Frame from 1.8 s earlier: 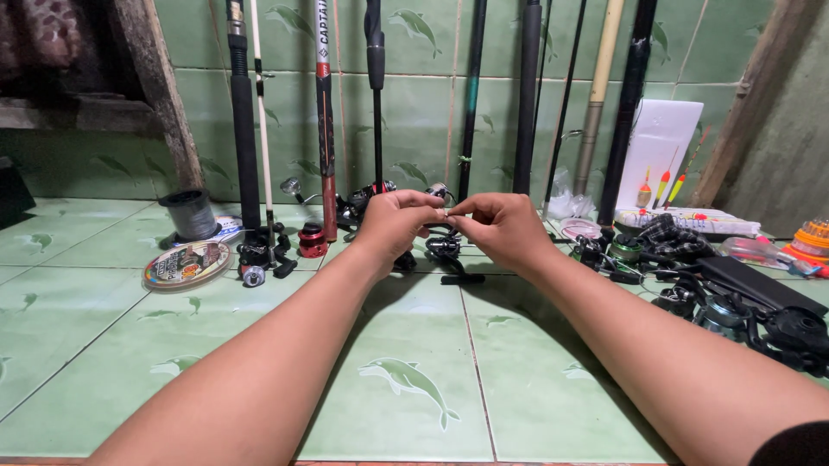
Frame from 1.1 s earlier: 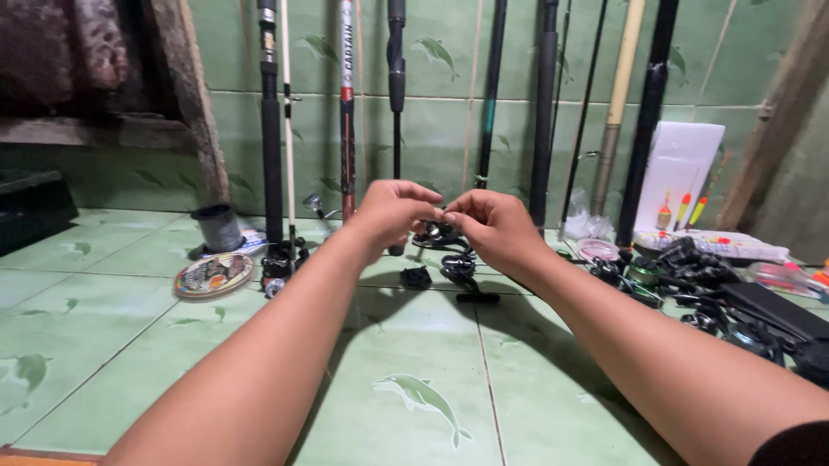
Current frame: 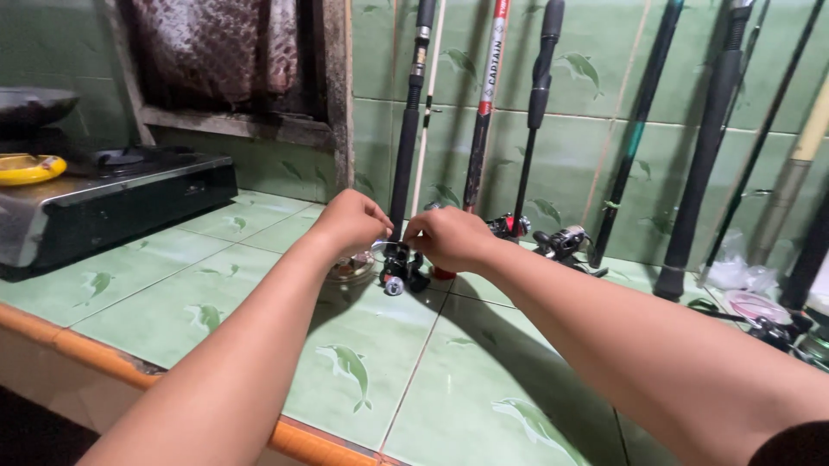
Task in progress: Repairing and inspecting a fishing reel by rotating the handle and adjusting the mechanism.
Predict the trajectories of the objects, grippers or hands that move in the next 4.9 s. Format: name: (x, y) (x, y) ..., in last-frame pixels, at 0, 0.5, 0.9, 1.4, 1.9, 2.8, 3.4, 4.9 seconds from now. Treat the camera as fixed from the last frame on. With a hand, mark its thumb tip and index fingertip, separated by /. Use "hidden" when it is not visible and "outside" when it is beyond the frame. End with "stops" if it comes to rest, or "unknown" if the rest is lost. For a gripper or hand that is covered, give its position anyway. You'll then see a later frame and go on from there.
left hand: (387, 235)/(394, 230) (525, 252)/(530, 254) (603, 310)/(590, 283) (602, 304)/(581, 288) (588, 295)/(571, 279) (595, 269)/(593, 255) (588, 245)/(591, 248) (608, 262)/(611, 259)
right hand: (411, 242)/(409, 243) (584, 252)/(576, 248) (627, 313)/(618, 306) (633, 307)/(626, 304) (650, 306)/(649, 304) (634, 276)/(636, 274) (629, 271)/(628, 279) (636, 250)/(634, 254)

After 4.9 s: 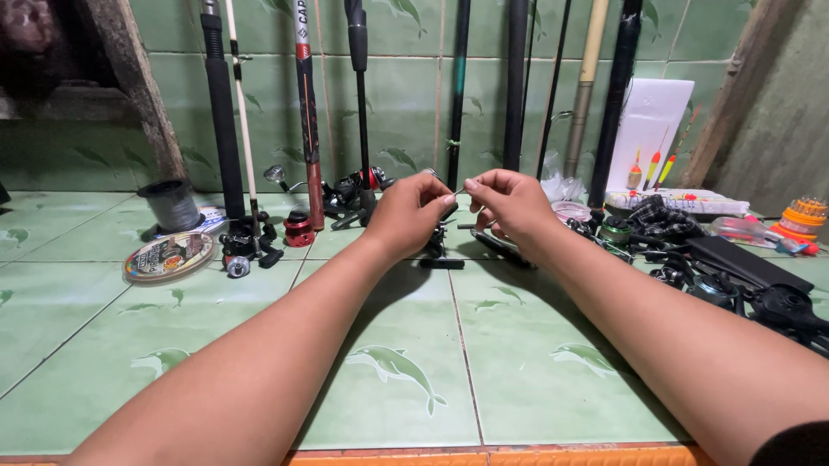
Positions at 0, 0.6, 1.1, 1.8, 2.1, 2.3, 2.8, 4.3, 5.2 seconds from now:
left hand: (450, 200)/(452, 197) (434, 181)/(435, 170) (436, 180)/(433, 173) (435, 186)/(432, 200) (436, 178)/(438, 209) (440, 187)/(442, 197) (440, 177)/(440, 205) (432, 179)/(434, 196) (434, 174)/(437, 193)
right hand: (468, 184)/(469, 188) (475, 185)/(471, 202) (477, 174)/(476, 201) (460, 206)/(459, 195) (462, 203)/(460, 193) (467, 201)/(465, 195) (468, 199)/(465, 193) (454, 196)/(455, 178) (454, 191)/(455, 180)

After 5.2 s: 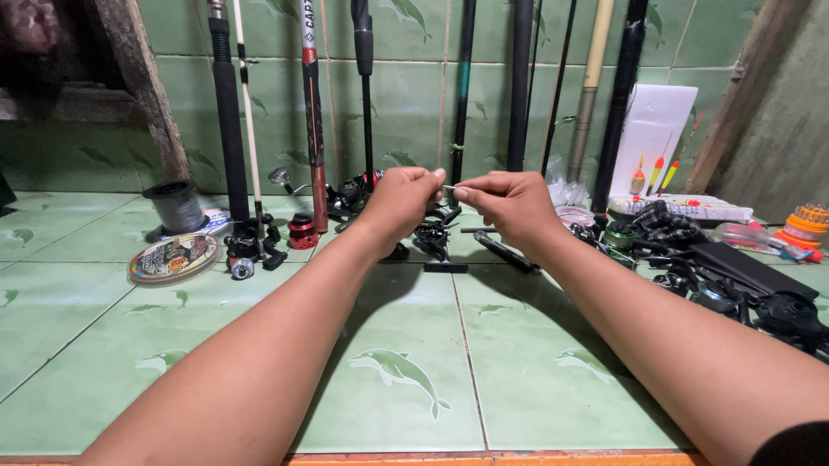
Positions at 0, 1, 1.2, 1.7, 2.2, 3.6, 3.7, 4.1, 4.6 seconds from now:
left hand: (438, 176)/(441, 195) (410, 162)/(414, 186) (429, 169)/(430, 199) (445, 177)/(448, 179) (425, 174)/(426, 175) (287, 176)/(290, 168) (313, 175)/(318, 168) (405, 249)/(392, 241) (419, 260)/(408, 229)
right hand: (458, 193)/(459, 182) (484, 182)/(476, 171) (466, 182)/(466, 174) (462, 192)/(465, 188) (450, 209)/(451, 195) (325, 226)/(330, 230) (367, 212)/(369, 214) (471, 227)/(468, 219) (436, 262)/(449, 249)

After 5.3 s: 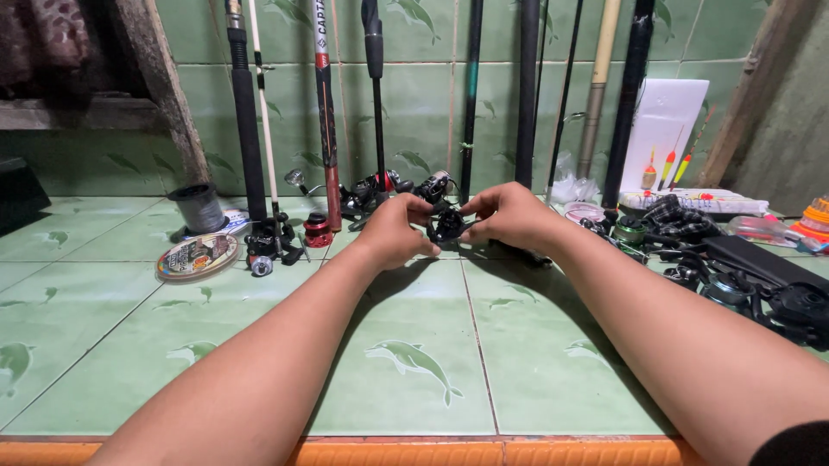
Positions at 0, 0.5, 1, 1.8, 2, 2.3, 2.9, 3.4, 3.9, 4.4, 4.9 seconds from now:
black reel side cover: hidden (418, 211) (414, 216) (406, 223) (414, 219) (432, 201) (437, 206) stops
left hand: (439, 251)/(433, 211) (436, 240)/(440, 205) (438, 210)/(434, 218) (410, 211)/(426, 202) (423, 216)/(425, 190) (444, 210)/(434, 184) (445, 218)/(438, 187) (451, 224)/(441, 182) (441, 226)/(438, 186) (441, 230)/(441, 192) (443, 223)/(446, 183)

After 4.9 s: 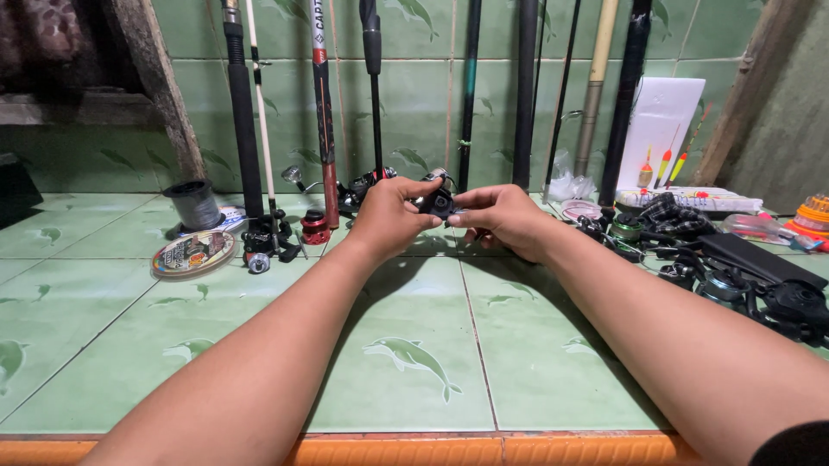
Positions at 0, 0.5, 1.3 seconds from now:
left hand: (439, 222)/(442, 181) (441, 202)/(435, 186) (431, 202)/(436, 185)
right hand: (452, 224)/(453, 203) (455, 209)/(451, 203) (442, 208)/(443, 181)

